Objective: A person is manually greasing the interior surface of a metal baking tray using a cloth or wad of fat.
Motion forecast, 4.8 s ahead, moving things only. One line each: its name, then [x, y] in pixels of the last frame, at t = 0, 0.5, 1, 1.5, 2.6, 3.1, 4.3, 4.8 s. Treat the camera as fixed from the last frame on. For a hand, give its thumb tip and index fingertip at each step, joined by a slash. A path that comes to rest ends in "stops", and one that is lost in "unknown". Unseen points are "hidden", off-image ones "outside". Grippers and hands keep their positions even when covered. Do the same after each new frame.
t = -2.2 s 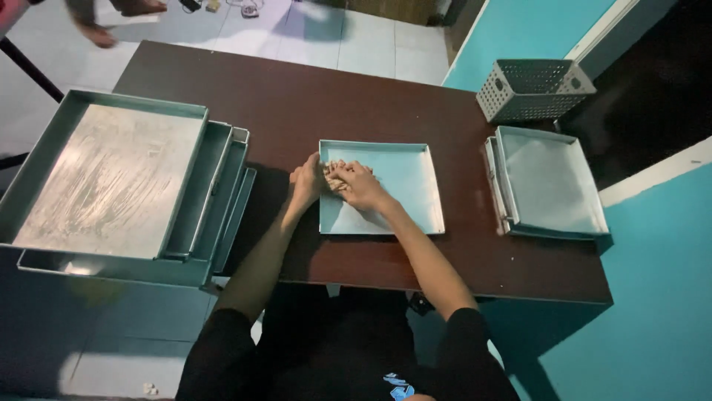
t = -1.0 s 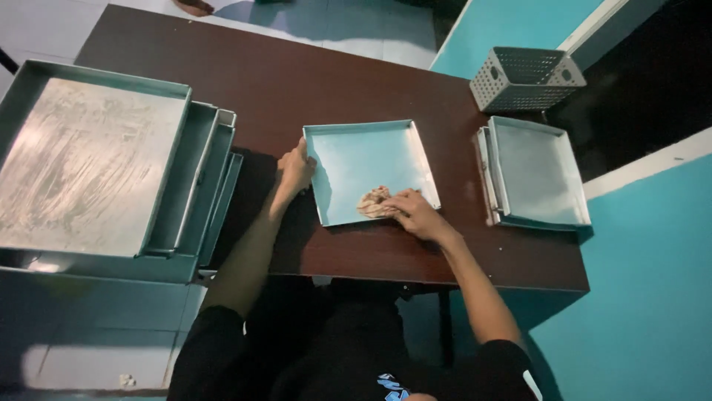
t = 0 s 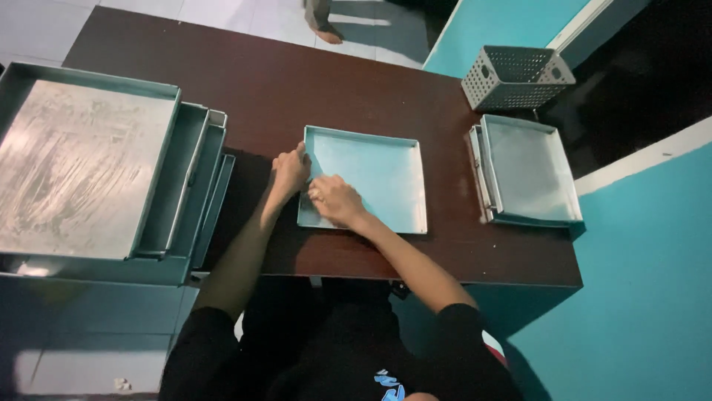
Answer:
small square metal baking tray: [363, 180] [364, 178] [363, 175] [361, 170] [359, 176] [356, 171] [350, 153] [355, 156]
crumpled beige greasing cloth: [319, 193] [321, 161] [329, 135] [335, 131] [399, 186] [368, 214] [378, 153] [319, 186]
left hand: [306, 156]/[305, 151] [309, 160]/[305, 163] [306, 171]/[307, 156] [302, 162]/[303, 143] [302, 169]/[295, 149] [299, 166]/[293, 147] [288, 140]/[288, 152] [300, 164]/[295, 150]
right hand: [313, 202]/[311, 190] [320, 162]/[324, 156] [317, 130]/[334, 108] [330, 129]/[340, 108] [401, 195]/[408, 185] [365, 218]/[369, 213] [377, 157]/[392, 150] [313, 193]/[314, 178]

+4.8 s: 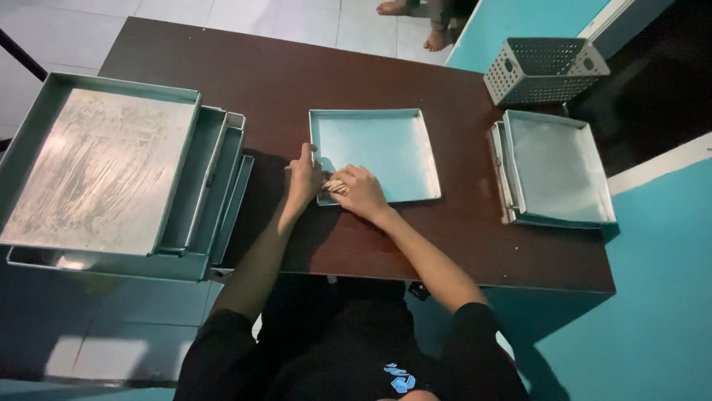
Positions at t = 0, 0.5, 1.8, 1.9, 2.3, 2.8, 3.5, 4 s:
small square metal baking tray: [373, 156] [354, 150] [351, 152] [351, 153] [373, 160] [360, 150] [373, 164] [362, 153]
crumpled beige greasing cloth: [336, 186] [371, 176] [378, 181] [371, 186] [332, 193] [380, 178] [330, 191] [385, 183]
left hand: [318, 165]/[313, 151] [292, 141]/[293, 150] [293, 154]/[291, 146] [291, 151]/[291, 146] [310, 158]/[308, 153] [295, 137]/[302, 156] [313, 159]/[313, 149] [307, 156]/[301, 146]
right hand: [330, 193]/[331, 178] [375, 183]/[372, 170] [382, 193]/[384, 171] [374, 196]/[376, 176] [325, 203]/[321, 186] [389, 185]/[386, 171] [331, 202]/[324, 185] [397, 191]/[389, 176]

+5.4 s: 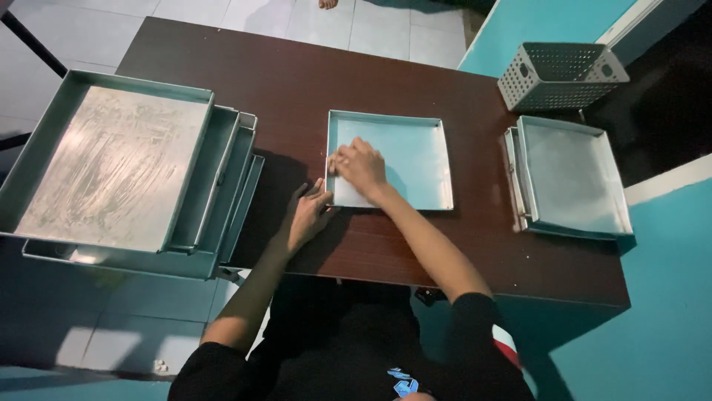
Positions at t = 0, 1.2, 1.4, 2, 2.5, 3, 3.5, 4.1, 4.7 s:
small square metal baking tray: [388, 160] [392, 176] [392, 174] [386, 168] [390, 169] [389, 171] [389, 170] [382, 163] [365, 155]
crumpled beige greasing cloth: [340, 164] [344, 197] [346, 196] [416, 143] [340, 179] [410, 144] [344, 160] [361, 194] [365, 166]
right hand: [337, 163]/[340, 157] [338, 210]/[333, 200] [339, 199]/[336, 192] [411, 143]/[420, 133] [338, 190]/[337, 174] [401, 146]/[414, 135] [341, 170]/[347, 160] [362, 208]/[361, 189] [360, 176]/[368, 166]

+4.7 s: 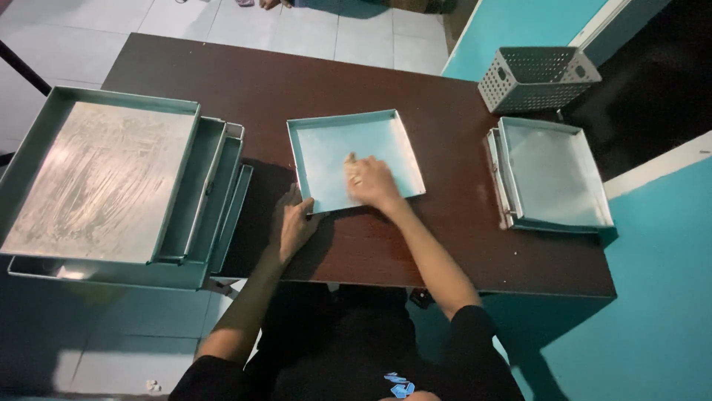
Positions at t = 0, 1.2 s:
small square metal baking tray: [354, 160] [376, 172]
crumpled beige greasing cloth: [355, 172] [349, 150]
left hand: [325, 211]/[320, 210] [340, 228]/[333, 223]
right hand: [350, 181]/[358, 171] [343, 170]/[341, 142]

